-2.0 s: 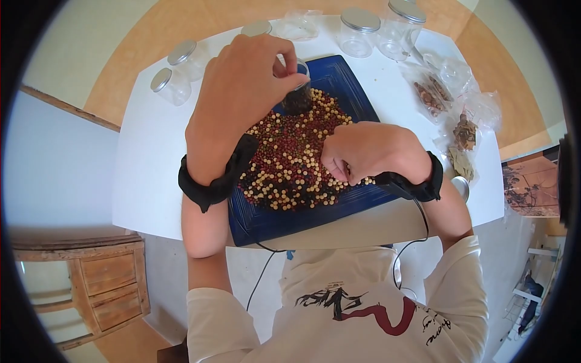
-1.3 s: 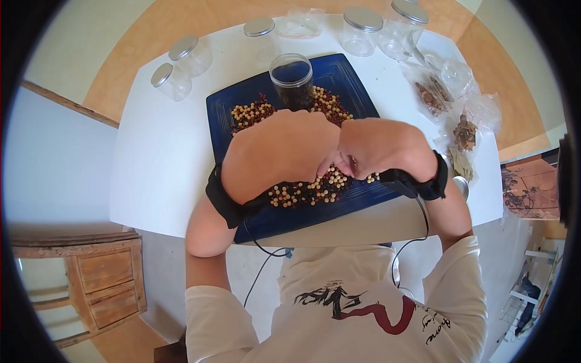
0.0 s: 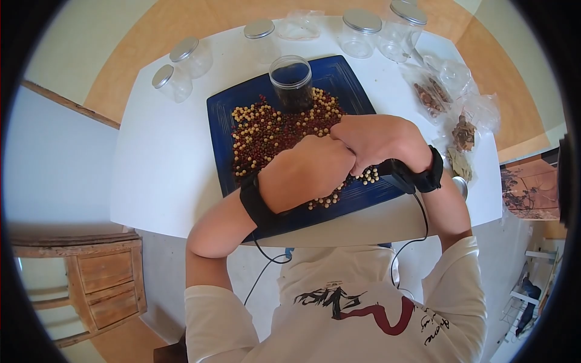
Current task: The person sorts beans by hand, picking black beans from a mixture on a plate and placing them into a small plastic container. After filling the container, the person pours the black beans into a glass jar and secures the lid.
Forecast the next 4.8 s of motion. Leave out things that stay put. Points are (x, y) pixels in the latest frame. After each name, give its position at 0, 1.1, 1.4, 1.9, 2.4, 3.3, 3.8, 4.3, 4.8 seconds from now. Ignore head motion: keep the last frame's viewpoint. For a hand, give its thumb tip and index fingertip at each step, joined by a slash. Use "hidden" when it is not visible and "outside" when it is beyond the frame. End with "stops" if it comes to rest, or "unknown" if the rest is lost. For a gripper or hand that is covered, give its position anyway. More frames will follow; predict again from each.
left hand: (329, 178)/(331, 172) (260, 71)/(256, 64) (267, 68)/(264, 63) (273, 67)/(268, 63) (272, 66)/(269, 63) (278, 184)/(285, 175) (280, 184)/(283, 176) (282, 185)/(282, 176) (260, 120)/(256, 110)
right hand: (351, 167)/(344, 145) (304, 62)/(304, 56) (305, 63)/(300, 56) (338, 108)/(330, 100) (373, 170)/(364, 164) (310, 81)/(308, 73) (313, 67)/(311, 60) (324, 156)/(317, 154) (309, 187)/(302, 184)

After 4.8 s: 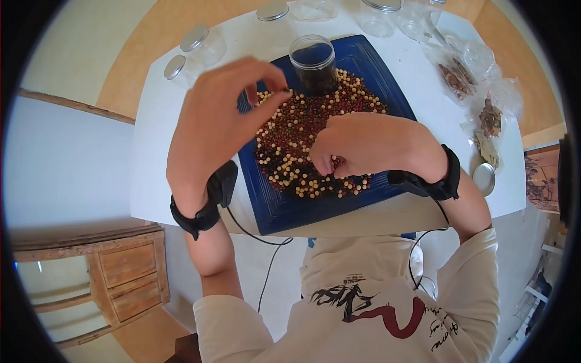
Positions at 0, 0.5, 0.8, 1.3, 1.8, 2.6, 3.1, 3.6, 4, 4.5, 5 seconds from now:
black bean: (286, 90) (311, 40) hidden hidden hidden hidden hidden hidden hidden hidden hidden
black bean: hidden hidden hidden hidden hidden hidden hidden hidden (330, 61) (322, 52) (320, 47)
left hand: (283, 103)/(279, 94) (305, 44)/(299, 37) (301, 48)/(296, 43) (303, 127)/(310, 116) (323, 156)/(333, 155) (338, 142)/(332, 139) (320, 138)/(322, 132) (315, 138)/(318, 132) (304, 150)/(306, 142) (304, 140)/(316, 139) (306, 115)/(319, 109)
right hand: (339, 174)/(331, 171) (336, 173)/(327, 172) (333, 172)/(327, 172) (326, 43)/(324, 36) (331, 45)/(333, 41) (353, 172)/(351, 170) (342, 176)/(334, 167) (349, 164)/(345, 164) (338, 65)/(333, 60) (331, 57)/(329, 46) (333, 52)/(328, 43)

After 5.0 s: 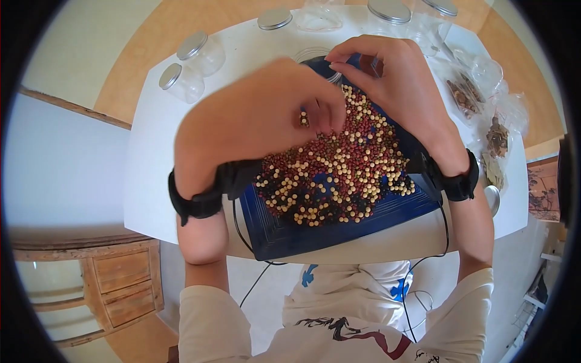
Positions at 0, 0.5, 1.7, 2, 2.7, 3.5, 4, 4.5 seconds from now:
black bean: hidden hidden hidden hidden hidden (323, 59) (301, 49) hidden
left hand: (310, 139)/(324, 133) (301, 54)/(308, 42) (313, 110)/(325, 101) (318, 169)/(320, 163) (321, 162)/(322, 166) (316, 70)/(313, 64) (295, 51)/(288, 49) (300, 54)/(290, 50)
right hand: (342, 68)/(337, 57) (344, 170)/(339, 167) (346, 186)/(345, 182) (353, 147)/(352, 146) (337, 73)/(341, 70) (365, 152)/(364, 150) (354, 180)/(358, 181) (349, 183)/(352, 178)

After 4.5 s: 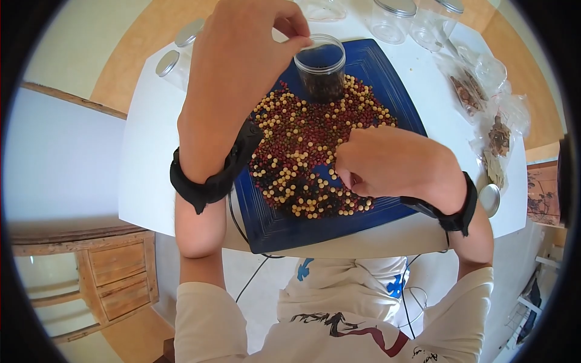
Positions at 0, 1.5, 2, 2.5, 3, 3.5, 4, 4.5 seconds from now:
left hand: (305, 38)/(294, 35) (301, 179)/(307, 164) (337, 92)/(331, 80) (309, 45)/(299, 34) (299, 48)/(298, 36) (289, 75)/(285, 65) (284, 175)/(290, 159) (272, 174)/(277, 161)
right hand: (350, 174)/(353, 170) (394, 155)/(392, 145) (387, 155)/(386, 150) (386, 152)/(384, 144) (348, 57)/(343, 49) (344, 50)/(338, 41) (351, 78)/(338, 63) (345, 166)/(341, 159)

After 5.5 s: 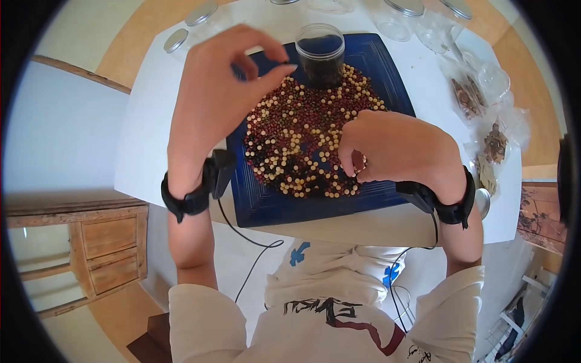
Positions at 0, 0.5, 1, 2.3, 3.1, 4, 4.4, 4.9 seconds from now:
left hand: (283, 71)/(277, 60) (305, 53)/(301, 37) (292, 176)/(300, 166) (320, 32)/(315, 20) (314, 170)/(327, 159) (310, 166)/(321, 161) (317, 159)/(323, 156) (304, 24)/(309, 20)
right hand: (361, 171)/(356, 167) (350, 161)/(351, 159) (320, 60)/(318, 51) (395, 155)/(389, 135) (381, 153)/(375, 136) (342, 53)/(344, 48) (343, 46)/(344, 42) (373, 137)/(372, 133)

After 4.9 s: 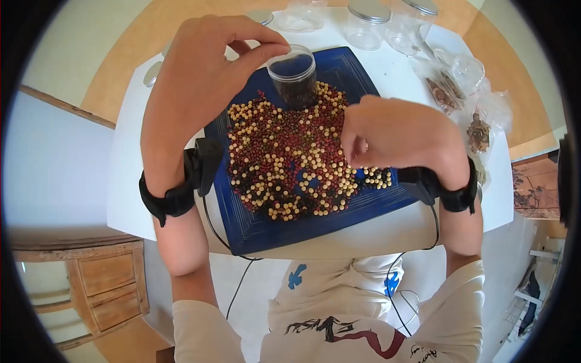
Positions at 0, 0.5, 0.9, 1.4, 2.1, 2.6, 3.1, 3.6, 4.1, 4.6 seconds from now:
left hand: (272, 49)/(277, 43) (302, 91)/(299, 84) (323, 178)/(328, 175) (334, 180)/(332, 181) (304, 138)/(310, 129) (271, 59)/(266, 52) (287, 104)/(289, 93) (331, 185)/(336, 183) (324, 179)/(322, 177) (319, 136)/(317, 129)
right hand: (353, 151)/(352, 146) (349, 165)/(349, 159) (318, 60)/(319, 55) (314, 64)/(321, 60) (366, 159)/(360, 148) (359, 159)/(354, 155) (309, 65)/(312, 60) (324, 72)/(335, 70) (368, 153)/(367, 141) (371, 158)/(365, 147)

